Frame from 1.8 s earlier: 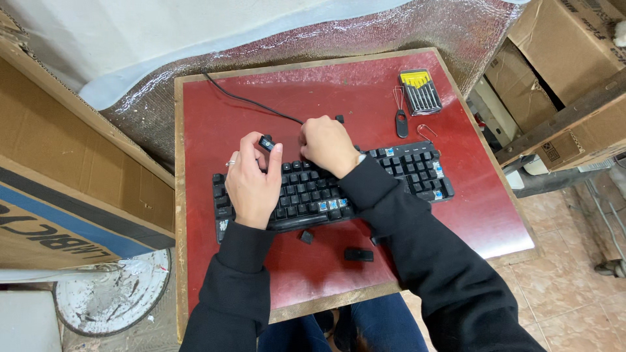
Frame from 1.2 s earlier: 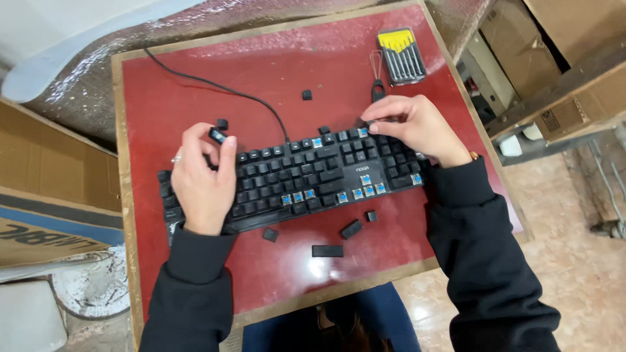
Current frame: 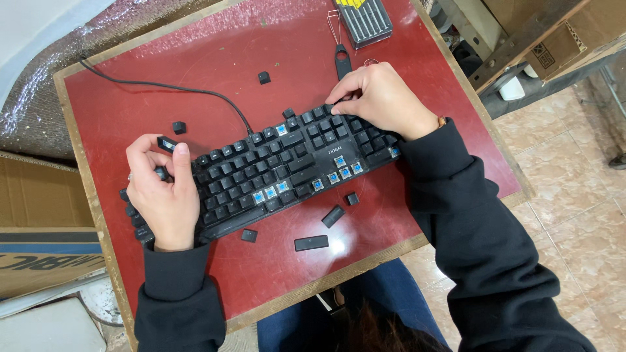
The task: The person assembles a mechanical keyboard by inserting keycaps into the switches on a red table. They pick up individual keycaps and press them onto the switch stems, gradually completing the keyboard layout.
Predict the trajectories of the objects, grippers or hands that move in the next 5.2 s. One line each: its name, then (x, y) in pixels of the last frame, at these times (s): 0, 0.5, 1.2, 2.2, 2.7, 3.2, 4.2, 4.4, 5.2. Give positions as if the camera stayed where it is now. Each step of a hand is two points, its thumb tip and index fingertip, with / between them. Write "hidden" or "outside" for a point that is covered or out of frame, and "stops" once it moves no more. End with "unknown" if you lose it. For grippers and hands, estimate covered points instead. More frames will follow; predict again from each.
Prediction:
black wide keycap: (167, 144) (167, 144) (169, 142) (165, 144) (170, 144) (195, 154) (203, 159) (205, 159) (211, 158)
black oblong keycap: (333, 216) (333, 216) (333, 216) (327, 220) (318, 218) (300, 151) (261, 196) (261, 197) (269, 191)
left hand: (178, 145)/(160, 142) (178, 145)/(161, 142) (180, 143)/(163, 140) (177, 144)/(160, 142) (182, 144)/(164, 140) (211, 160)/(190, 146) (212, 162)/(195, 147) (212, 163)/(199, 145) (220, 164)/(205, 147)
right hand: (330, 111)/(328, 106) (329, 110)/(325, 105) (333, 108)/(325, 100) (338, 211)/(333, 222) (321, 222)/(320, 215) (302, 153)/(289, 149) (259, 203)/(254, 202) (260, 201)/(257, 204) (270, 192)/(268, 200)

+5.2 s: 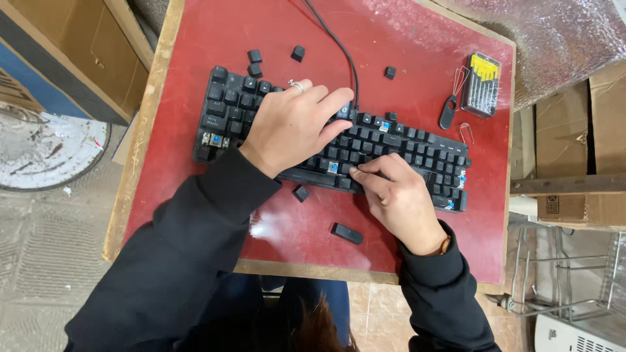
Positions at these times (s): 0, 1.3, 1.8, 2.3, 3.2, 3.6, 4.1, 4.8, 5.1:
black wide keycap: (344, 110) (370, 141) (384, 176) (435, 197) (412, 252) (404, 232) (402, 239) stops
black oblong keycap: (349, 170) (341, 213) stops
black keycap with light symbol: hidden hidden hidden hidden (254, 198) (254, 236) (262, 231) (262, 221) (261, 219)
left hand: (347, 121)/(348, 98) (368, 135)/(376, 145) (375, 167)/(376, 179) (336, 141)/(361, 129) (274, 191)/(279, 199) (263, 231)/(273, 231) (272, 226)/(268, 226) (253, 219)/(254, 219) (247, 215)/(253, 220)
right hand: (362, 174)/(354, 179) (365, 198)/(371, 202) (384, 181)/(399, 167) (427, 199)/(440, 195) (407, 252)/(416, 249) (399, 232)/(404, 242) (402, 241)/(402, 233) (401, 248)/(393, 245) (391, 249)/(390, 248)

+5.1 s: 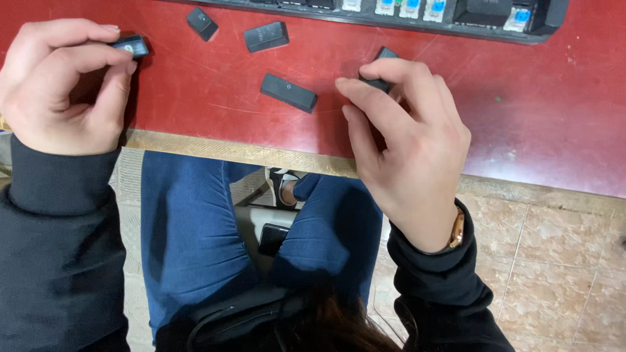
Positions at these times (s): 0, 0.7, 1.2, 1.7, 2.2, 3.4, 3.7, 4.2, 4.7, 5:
black wide keycap: (379, 68) (369, 61) (340, 53) (352, 78) (343, 62) (336, 19) (235, 15) stops
black keycap with light symbol: (131, 47) (131, 45) (101, 23) (110, 39) (156, 25) outside outside stops
left hand: (120, 47)/(127, 53) (138, 56)/(131, 55) (123, 57)/(139, 48) (108, 69)/(118, 61) (134, 57)/(143, 33) (135, 16)/outside outside unknown
right hand: (357, 93)/(345, 85) (364, 85)/(348, 78) (359, 83)/(340, 77) (325, 96)/(326, 75) (295, 111)/(293, 82) (297, 69)/(306, 40) outside outside outside outside

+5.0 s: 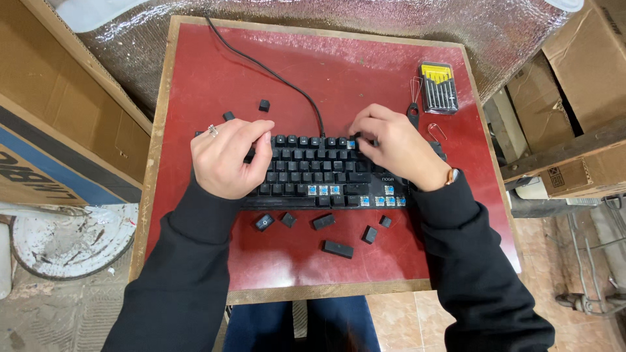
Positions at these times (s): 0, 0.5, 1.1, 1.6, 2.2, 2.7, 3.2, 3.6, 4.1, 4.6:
small black keycap: (354, 136) (349, 141) (349, 141) (346, 146) (339, 150) stops
left hand: (265, 130)/(271, 127) (264, 127)/(271, 124) (267, 129)/(275, 122) (228, 109)/(235, 103) (198, 97)/(205, 95) (200, 97)/(208, 95) (194, 99)/(204, 95) (210, 108)/(218, 105) (200, 106)/(209, 102) (203, 106)/(212, 104)
right hand: (359, 138)/(352, 135) (358, 142)/(351, 140) (358, 143)/(355, 144) (355, 149)/(352, 150) (361, 147)/(357, 149) (361, 151)/(354, 139) (374, 226)/(342, 150) (365, 225)/(334, 143) (376, 233)/(337, 173) (365, 228)/(331, 180)

